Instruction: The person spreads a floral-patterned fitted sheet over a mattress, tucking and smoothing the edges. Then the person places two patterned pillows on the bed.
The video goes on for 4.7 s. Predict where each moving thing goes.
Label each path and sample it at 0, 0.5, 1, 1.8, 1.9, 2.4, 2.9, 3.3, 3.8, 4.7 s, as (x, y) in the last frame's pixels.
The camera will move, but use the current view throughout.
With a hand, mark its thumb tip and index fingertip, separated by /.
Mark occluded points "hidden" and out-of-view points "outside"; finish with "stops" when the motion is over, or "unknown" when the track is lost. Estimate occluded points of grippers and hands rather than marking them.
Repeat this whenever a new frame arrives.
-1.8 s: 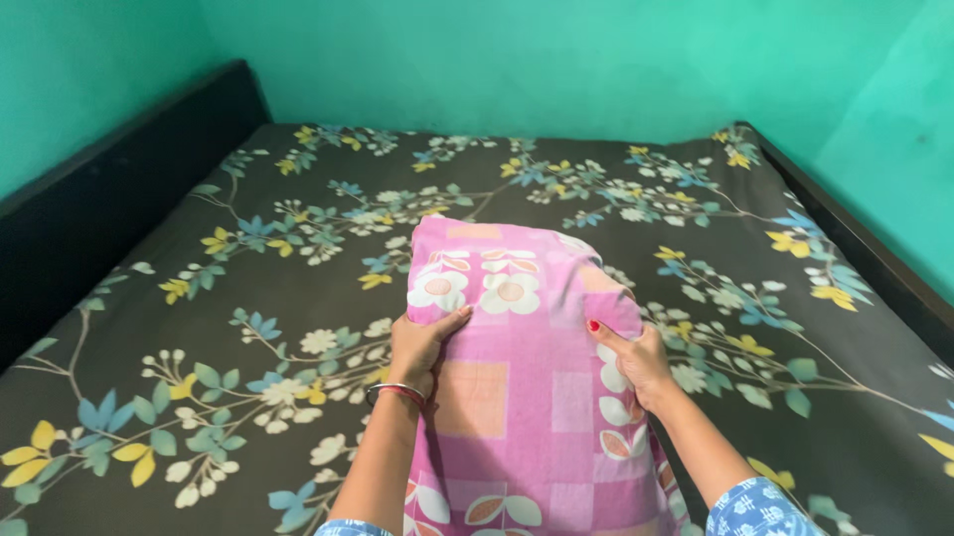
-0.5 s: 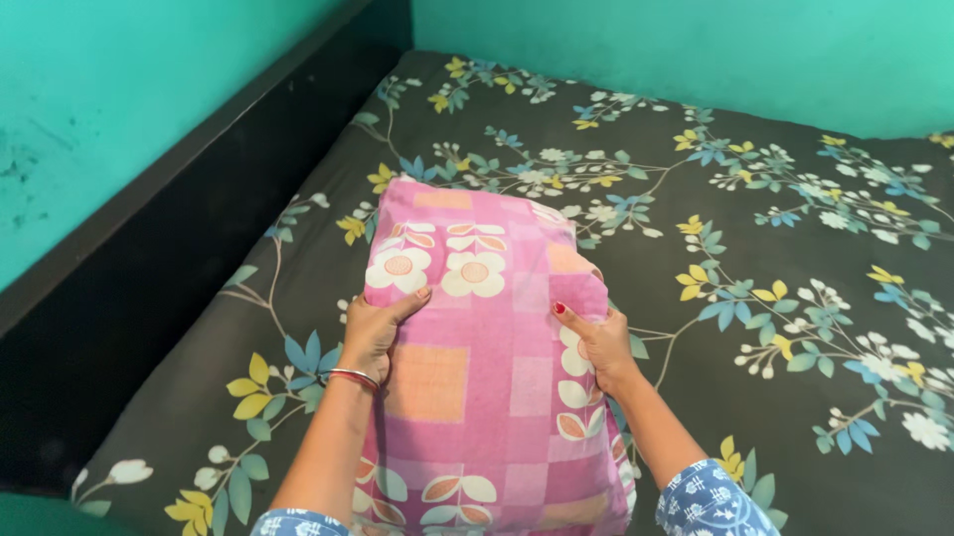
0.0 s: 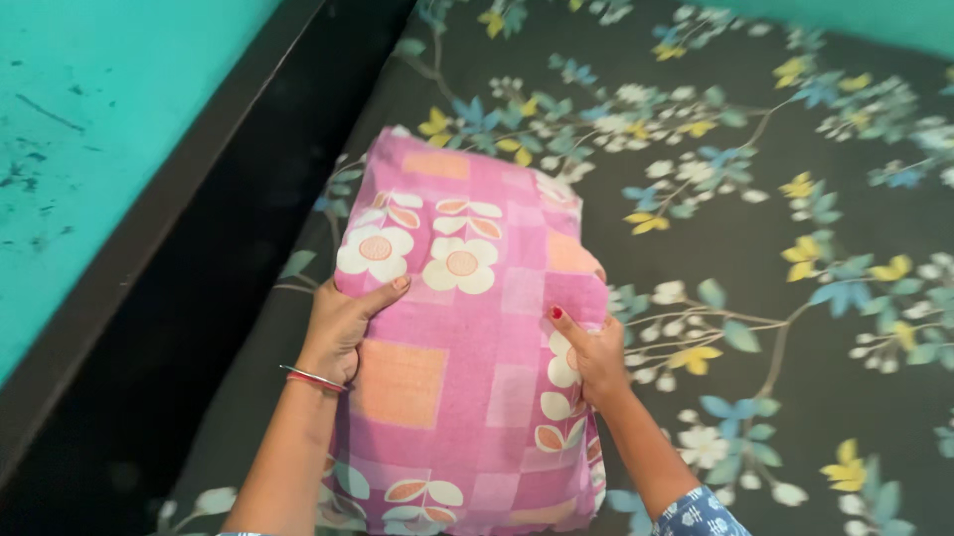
pink floral pillow: (470, 339) (409, 316) (417, 348) (417, 348) (417, 348) (417, 348) (417, 348) (417, 348) hidden hidden
left hand: (405, 288)/(394, 263) (358, 293)/(328, 261) (425, 290)/(411, 252) (417, 304)/(404, 267) (416, 305)/(403, 270) (413, 310)/(392, 283) (627, 236)/(606, 184) (913, 284)/(901, 209) outside unknown
right hand: (554, 317)/(555, 309) (478, 306)/(526, 291) (431, 290)/(452, 253) (424, 306)/(446, 266) (423, 307)/(445, 267) (478, 344)/(486, 301) (742, 325)/(775, 276) outside outside unknown

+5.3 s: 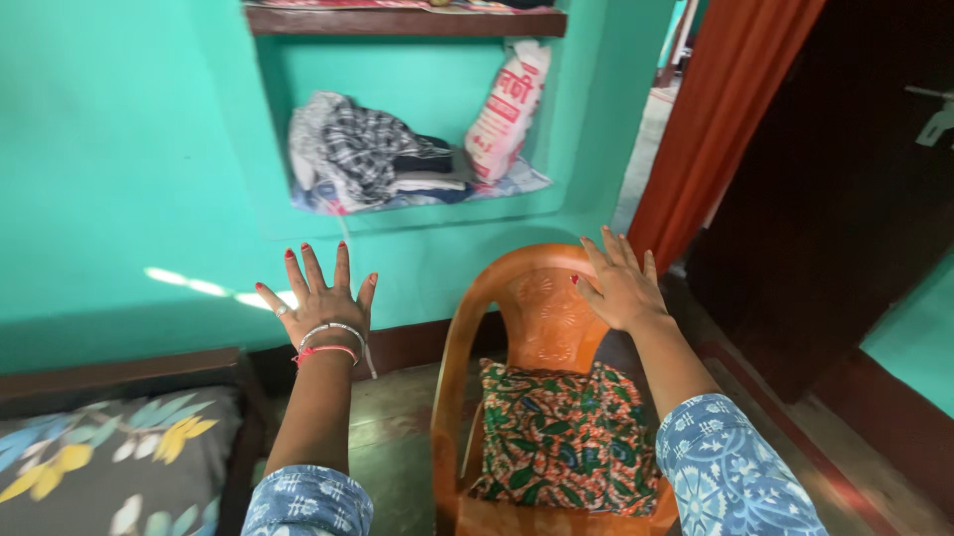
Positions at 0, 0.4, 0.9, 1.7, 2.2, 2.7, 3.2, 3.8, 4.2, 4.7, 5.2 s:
orange and green patterned pillow: (566, 438) (566, 438) (566, 438) (566, 424) (566, 411) (543, 367) (457, 334) outside hidden hidden hidden
left hand: (372, 277)/(341, 244) (489, 249)/(464, 223) (560, 319)/(541, 299) (539, 432)/(491, 419) (537, 394)/(519, 389) (508, 347)/(491, 342) (422, 354)/(397, 344) outside unknown
right hand: (577, 282)/(588, 238) (642, 264)/(649, 229) (645, 347)/(651, 322) (606, 435)/(640, 426) (615, 405)/(627, 411) (615, 364)/(601, 376) (537, 314)/(525, 313) (310, 441)/(287, 421) outside unknown

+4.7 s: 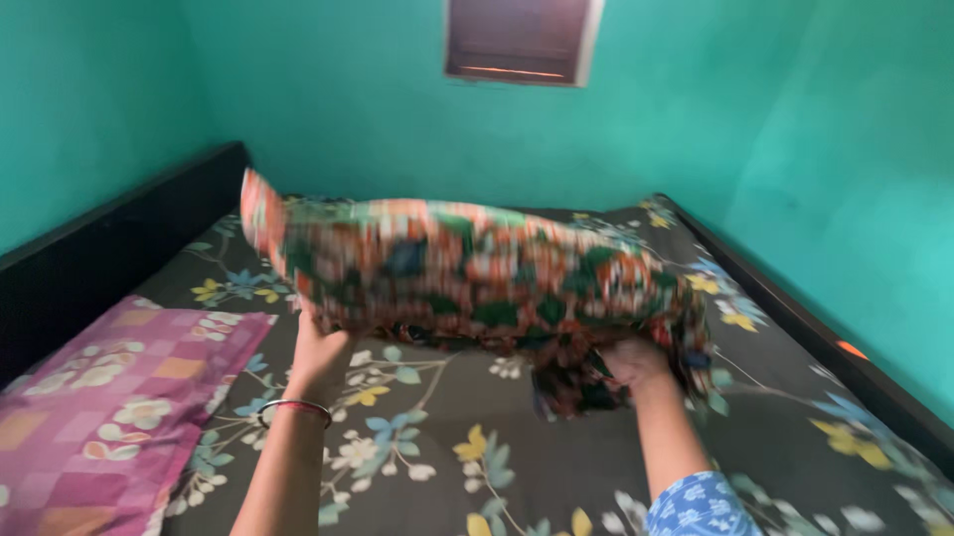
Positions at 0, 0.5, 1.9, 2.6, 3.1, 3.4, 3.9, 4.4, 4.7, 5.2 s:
orange and green patterned pillow: (477, 283) (297, 205) (157, 185) (193, 200) (186, 179) (196, 179) stops
left hand: (367, 321)/(353, 296) (296, 273)/(297, 264) (119, 294)/(113, 287) (202, 279)/(208, 285) (235, 282)/(220, 266) (249, 296)/(239, 295) (314, 187)/(320, 228) (361, 158)/(363, 201) (368, 159)/(365, 201) (352, 154)/(352, 195)
right hand: (607, 309)/(589, 301) (424, 227)/(411, 236) (329, 318)/(342, 307) (349, 302)/(359, 300) (280, 291)/(304, 265) (318, 321)/(320, 303) (415, 198)/(426, 225) (479, 162)/(485, 199) (478, 162)/(484, 200) (458, 146)/(463, 189)

